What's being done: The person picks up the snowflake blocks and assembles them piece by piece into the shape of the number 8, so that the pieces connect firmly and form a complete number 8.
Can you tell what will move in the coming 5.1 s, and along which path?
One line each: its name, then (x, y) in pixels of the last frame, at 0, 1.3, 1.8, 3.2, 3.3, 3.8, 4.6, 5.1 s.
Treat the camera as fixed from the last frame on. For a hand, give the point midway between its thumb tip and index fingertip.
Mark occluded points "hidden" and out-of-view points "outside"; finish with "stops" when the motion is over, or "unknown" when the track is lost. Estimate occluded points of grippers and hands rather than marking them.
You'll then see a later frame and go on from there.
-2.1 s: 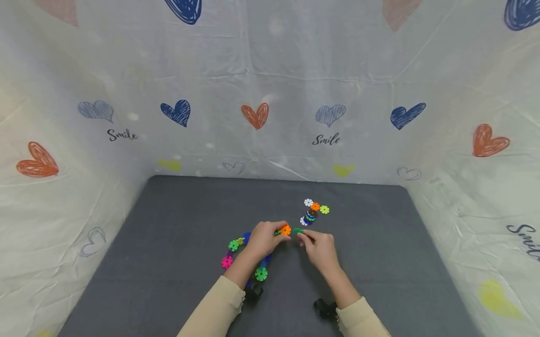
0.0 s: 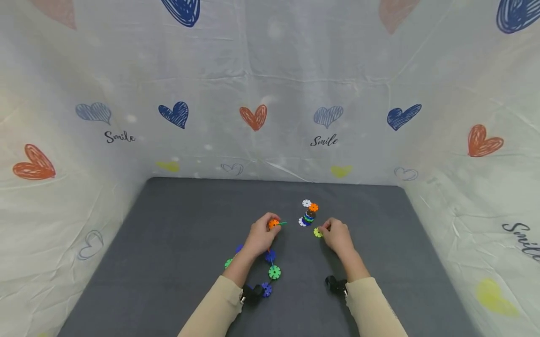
multicolored snowflake block assembly: (263, 258) (265, 258) (265, 253) (267, 251) (268, 250) (274, 232) (273, 231) (274, 237)
teal green snowflake block: (283, 223) (288, 224) (290, 219) (289, 218) (287, 214) (270, 202) hidden hidden
lime yellow snowflake block: (318, 232) (296, 225) (297, 220) (296, 216) (296, 212) (273, 194) (265, 195) (274, 200)
brown snowflake block: (310, 213) (310, 213) (310, 213) (310, 213) (310, 213) (310, 213) (310, 208) (290, 202)
left hand: (279, 223) (286, 226) (289, 220) (288, 217) (285, 210) (269, 201) (264, 197) (271, 200)
right hand: (320, 231) (293, 222) (297, 218) (297, 213) (302, 206) (316, 213) (307, 210) (291, 205)

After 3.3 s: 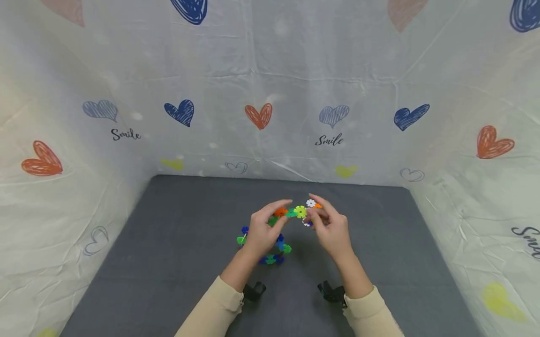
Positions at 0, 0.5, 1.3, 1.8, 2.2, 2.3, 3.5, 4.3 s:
multicolored snowflake block assembly: (272, 249) (278, 232) (277, 231) (278, 236) (277, 241) stops
teal green snowflake block: (291, 213) (274, 201) hidden hidden hidden hidden hidden hidden
lime yellow snowflake block: (300, 212) (278, 193) (269, 194) (278, 200) (283, 203) (284, 204) (267, 200) (267, 200)
brown snowflake block: (314, 213) (314, 213) (314, 208) (295, 202) (294, 205) (296, 205) (276, 196) (277, 197)
left hand: (290, 210) (273, 201) (268, 196) (276, 199) (280, 202) (281, 203) (274, 198) (276, 200)
right hand: (307, 205) (320, 213) (311, 210) (295, 205) (292, 206) (291, 207) (316, 207) (304, 206)

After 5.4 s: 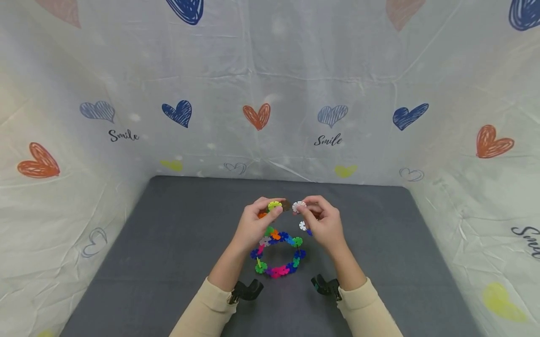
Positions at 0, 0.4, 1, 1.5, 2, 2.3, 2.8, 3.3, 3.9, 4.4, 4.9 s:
multicolored snowflake block assembly: (276, 239) (275, 239) (278, 242) (280, 248) (279, 250) (278, 250) (280, 249) (278, 250) (282, 254) (286, 252) (293, 259)
lime yellow snowflake block: (274, 206) (277, 206) (269, 206) (261, 215) (260, 220) (259, 219) (262, 217) (264, 219) (259, 225) (250, 242) (258, 250)
white snowflake block: (299, 207) (296, 207) (289, 201) (269, 200) (268, 204) (266, 203) (270, 200) (273, 204) (265, 208) (250, 226) (262, 234)
white snowflake block: hidden hidden (313, 219) (313, 219) (317, 217) (324, 214) (297, 206) (283, 204) (274, 204) (255, 218) (266, 226)
left hand: (281, 205) (283, 205) (281, 203) (264, 206) (265, 204) (263, 203) (267, 201) (271, 202) (262, 209) (247, 224) (261, 228)
right hand: (299, 208) (296, 207) (305, 194) (312, 218) (314, 218) (320, 215) (292, 208) (280, 206) (298, 203) (313, 222) (315, 219)

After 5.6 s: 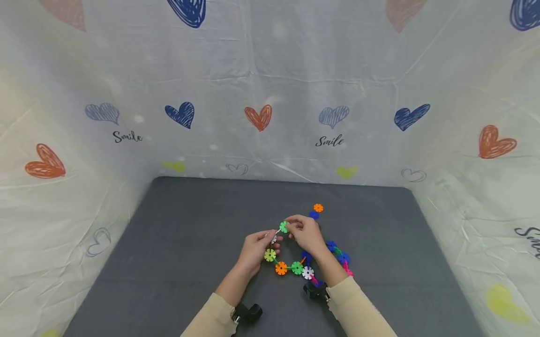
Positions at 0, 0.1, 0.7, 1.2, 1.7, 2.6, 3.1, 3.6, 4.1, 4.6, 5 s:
lime yellow snowflake block: (270, 255) (271, 256) (271, 259) (273, 263) (271, 263) stops
light green snowflake block: (284, 227) (284, 226) (283, 231) (283, 233) (278, 232) (278, 232) (280, 232) (279, 234) stops
brown snowflake block: hidden hidden hidden hidden (315, 228) (300, 227) (289, 231) (288, 233) stops
blue snowflake block: (315, 234) (315, 234) (315, 234) (315, 234) (315, 234) (315, 234) (315, 234) (315, 234) (315, 234) (315, 232) (300, 229)
right hand: (284, 223) (283, 223) (281, 227) (284, 226) (312, 225) (294, 229) (283, 233) (283, 235) (310, 226) (314, 233) (300, 227)

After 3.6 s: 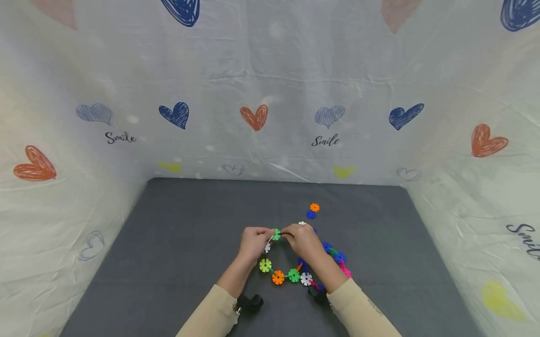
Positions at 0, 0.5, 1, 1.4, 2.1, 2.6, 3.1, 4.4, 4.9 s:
lime yellow snowflake block: (266, 266) (265, 265) (265, 266) (264, 265) (264, 266) (264, 266) (269, 269) (273, 272) (272, 275)
light green snowflake block: (276, 234) (274, 234) (273, 236) (273, 237) (272, 238) (272, 238) (277, 240) (275, 243) (277, 247)
blue snowflake block: (311, 234) (311, 234) (312, 231) (297, 229) (287, 233) (288, 233) (290, 233) (288, 238) (288, 242)
right hand: (279, 235) (307, 225) (311, 233) (296, 227) (286, 230) (286, 229) (285, 226) (287, 239) (287, 242)

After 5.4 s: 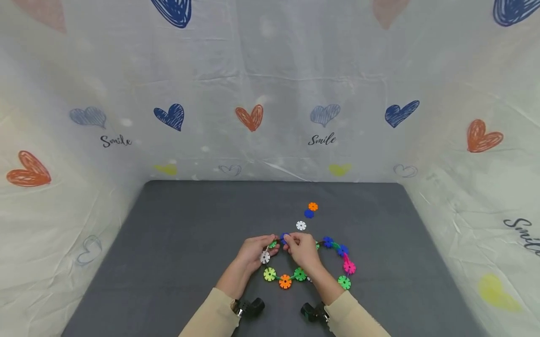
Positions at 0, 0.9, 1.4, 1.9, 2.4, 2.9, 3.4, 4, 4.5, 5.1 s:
white snowflake block: (265, 257) (263, 256) (264, 257) (262, 259) (263, 263) (263, 264) (261, 266) stops
light green snowflake block: (273, 244) (271, 244) (272, 245) (268, 244) (268, 248) (267, 248) (266, 250) stops
blue snowflake block: (284, 240) (286, 242) (285, 243) (282, 238) (280, 239) (279, 238) (277, 240) (276, 243) (274, 244) (273, 238)
white snowflake block: (300, 226) (300, 226) (300, 226) (300, 225) (296, 232) (287, 238) (285, 240) (284, 242) stops
right hand: (283, 239) (285, 240) (283, 240) (297, 224) (296, 230) (285, 239) (281, 242) (283, 241) (312, 204) (313, 210)

